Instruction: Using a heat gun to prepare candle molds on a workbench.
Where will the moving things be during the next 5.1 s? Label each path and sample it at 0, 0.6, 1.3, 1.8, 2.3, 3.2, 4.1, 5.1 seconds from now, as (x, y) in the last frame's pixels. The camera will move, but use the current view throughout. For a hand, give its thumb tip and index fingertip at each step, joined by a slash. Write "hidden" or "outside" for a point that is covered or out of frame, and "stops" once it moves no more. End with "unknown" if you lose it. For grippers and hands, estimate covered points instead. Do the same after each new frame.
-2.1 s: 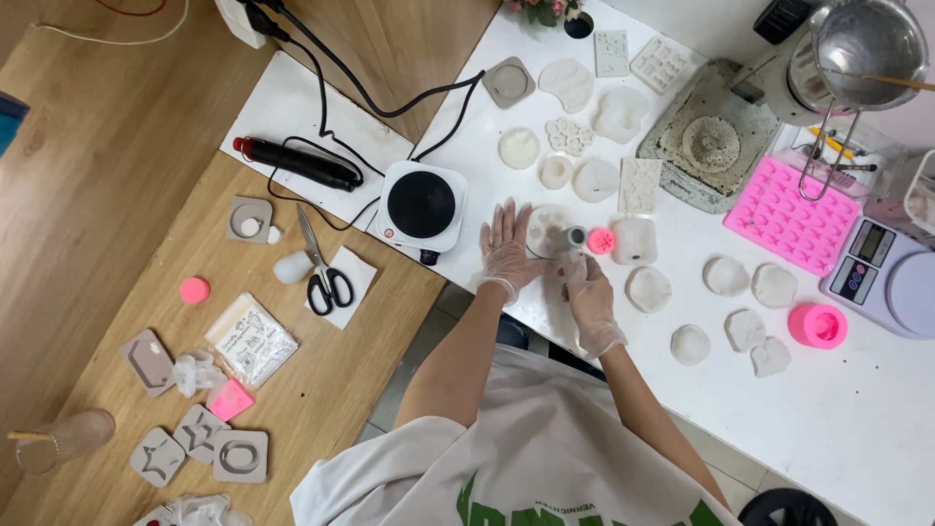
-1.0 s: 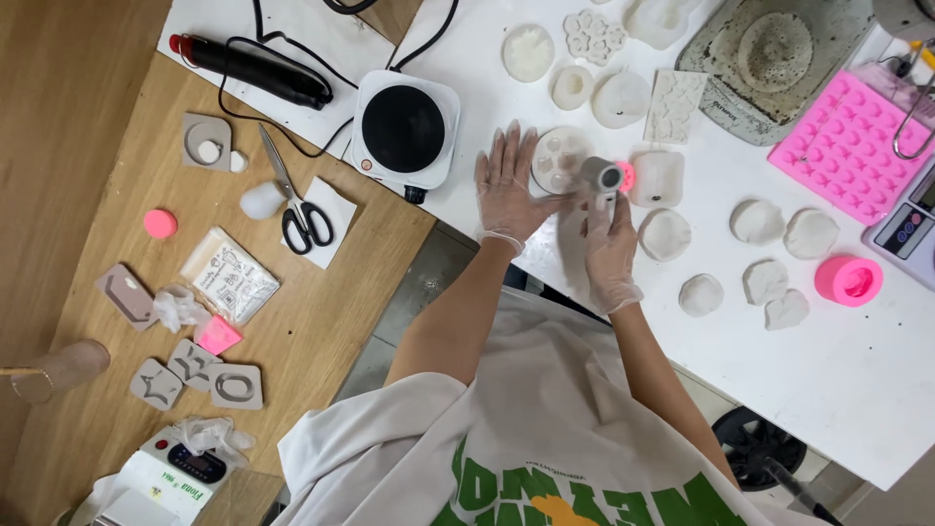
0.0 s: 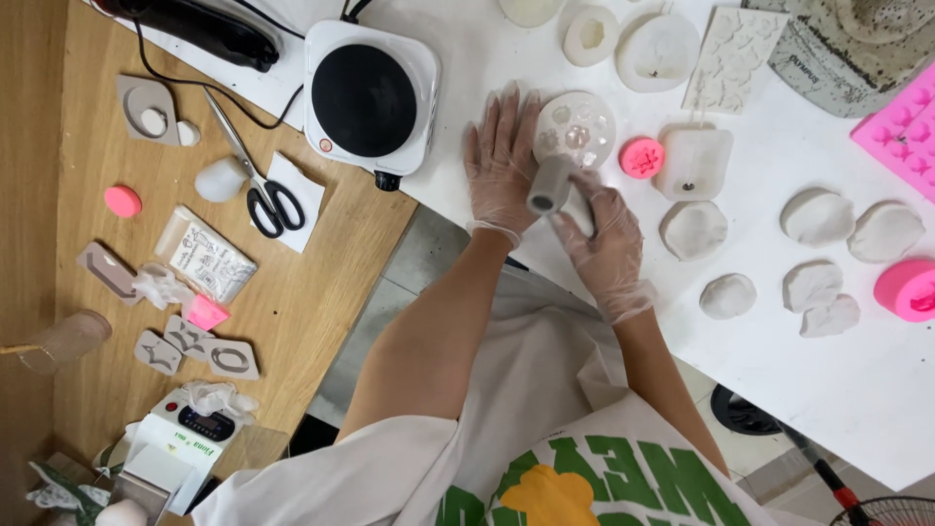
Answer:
small grey heat gun: (560, 191) (566, 194) (614, 161) (596, 164) (619, 189) (621, 210) (598, 207) (565, 209)
left hand: (549, 163)/(532, 101) (547, 170)/(534, 109) (591, 194)/(534, 111) (592, 189)/(536, 112) (594, 195)/(538, 118) (592, 196)/(536, 120) (588, 203)/(538, 117) (581, 191)/(533, 121)
right hand: (553, 213)/(574, 172) (564, 216)/(580, 184) (623, 174)/(605, 174) (600, 175)/(599, 172) (629, 207)/(622, 197) (625, 225)/(627, 212) (603, 223)/(613, 203) (565, 228)/(580, 210)

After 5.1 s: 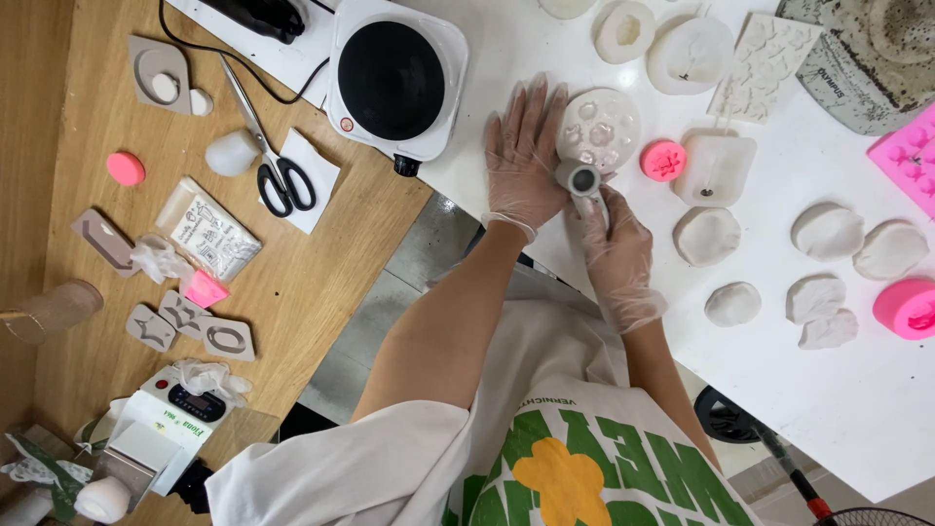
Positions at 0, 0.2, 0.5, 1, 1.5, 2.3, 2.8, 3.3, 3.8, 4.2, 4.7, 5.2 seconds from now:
small grey heat gun: (584, 187) (573, 157) (628, 139) (576, 172) (625, 171) (640, 165) (581, 158) (640, 149) (631, 153) (640, 150) (650, 156) (656, 157)
left hand: (599, 170)/(557, 93) (574, 167)/(558, 93) (613, 177)/(560, 93) (565, 159)/(559, 94) (617, 182)/(566, 96) (620, 183)/(569, 96) (583, 167)/(564, 94) (622, 182)/(567, 93) (615, 183)/(571, 95) (625, 181)/(571, 93) (627, 181)/(570, 92) (626, 173)/(571, 88)
right hand: (584, 206)/(600, 189) (574, 170)/(581, 153) (633, 150)/(637, 139) (577, 189)/(591, 167) (623, 187)/(641, 169) (645, 180)/(646, 170) (582, 173)/(593, 154) (645, 163)/(642, 152) (639, 168)/(638, 161) (648, 165)/(637, 158) (663, 170)/(645, 168) (681, 164)/(644, 171)

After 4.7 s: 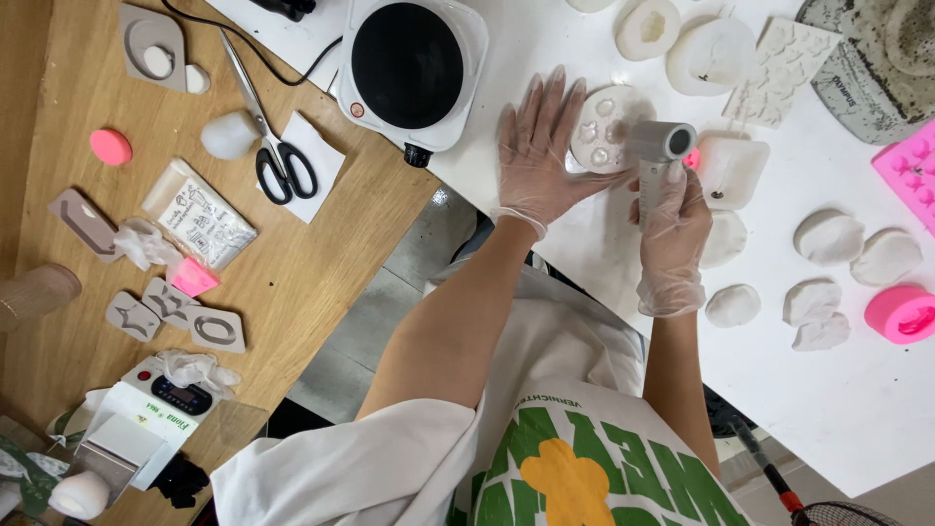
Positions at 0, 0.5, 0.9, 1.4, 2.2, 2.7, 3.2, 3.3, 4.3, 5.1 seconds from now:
small grey heat gun: (659, 155) (664, 156) (670, 153) (664, 154) (676, 137) (661, 131) (668, 131) (646, 140) stops
left hand: (630, 179)/(579, 86) (629, 170)/(580, 82) (630, 171)/(579, 79) stops
right hand: (672, 170)/(652, 167) (690, 164)/(651, 170) (701, 159)/(655, 164) (698, 161)/(652, 173) (710, 141)/(672, 158) (689, 135)/(657, 152) (696, 137)/(661, 153) (672, 146)/(648, 165) (683, 142)/(656, 156) (659, 139)/(638, 163)

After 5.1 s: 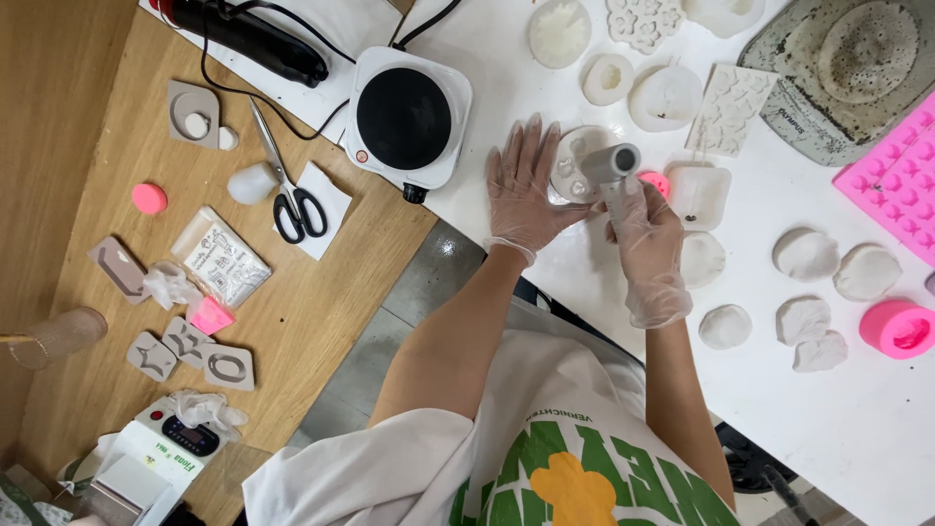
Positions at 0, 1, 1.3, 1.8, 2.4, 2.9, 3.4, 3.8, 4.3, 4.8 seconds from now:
small grey heat gun: (614, 177) (610, 177) (612, 175) (609, 181) (611, 184) (606, 183) (630, 186) (629, 183) (648, 180) (628, 195)
right hand: (622, 177)/(608, 198) (622, 186)/(612, 194) (619, 184)/(615, 185) (617, 190)/(615, 190) (614, 190)/(610, 192) (612, 184)/(607, 193) (650, 193)/(628, 205) (641, 193)/(625, 199) (666, 192)/(642, 200) (640, 207)/(627, 206)

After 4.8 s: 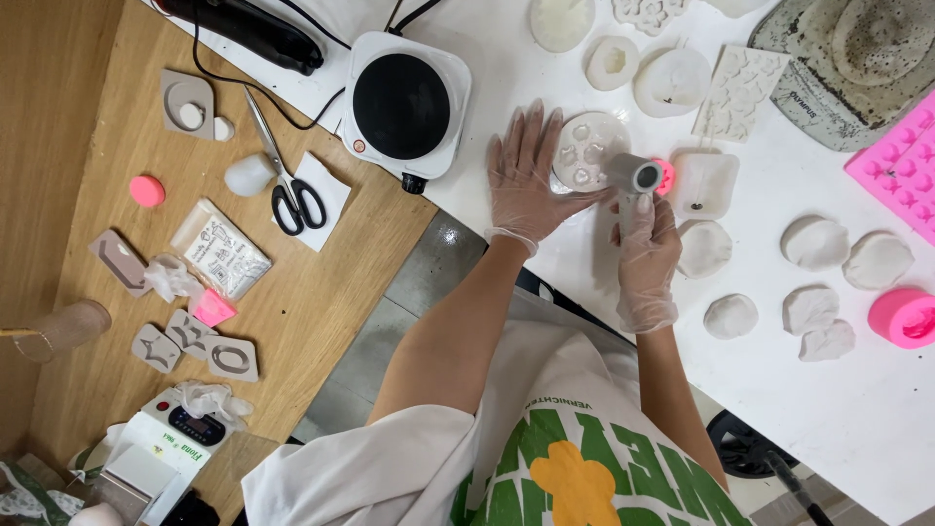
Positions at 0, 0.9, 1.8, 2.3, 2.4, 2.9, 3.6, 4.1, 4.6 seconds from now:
small grey heat gun: (634, 186) (616, 178) (601, 185) (656, 186) (657, 181) (627, 179) stops
right hand: (647, 198)/(633, 197) (623, 194)/(616, 186) (630, 178)/(605, 196) (655, 181)/(620, 196) (662, 181)/(624, 195) (641, 191)/(628, 181) stops

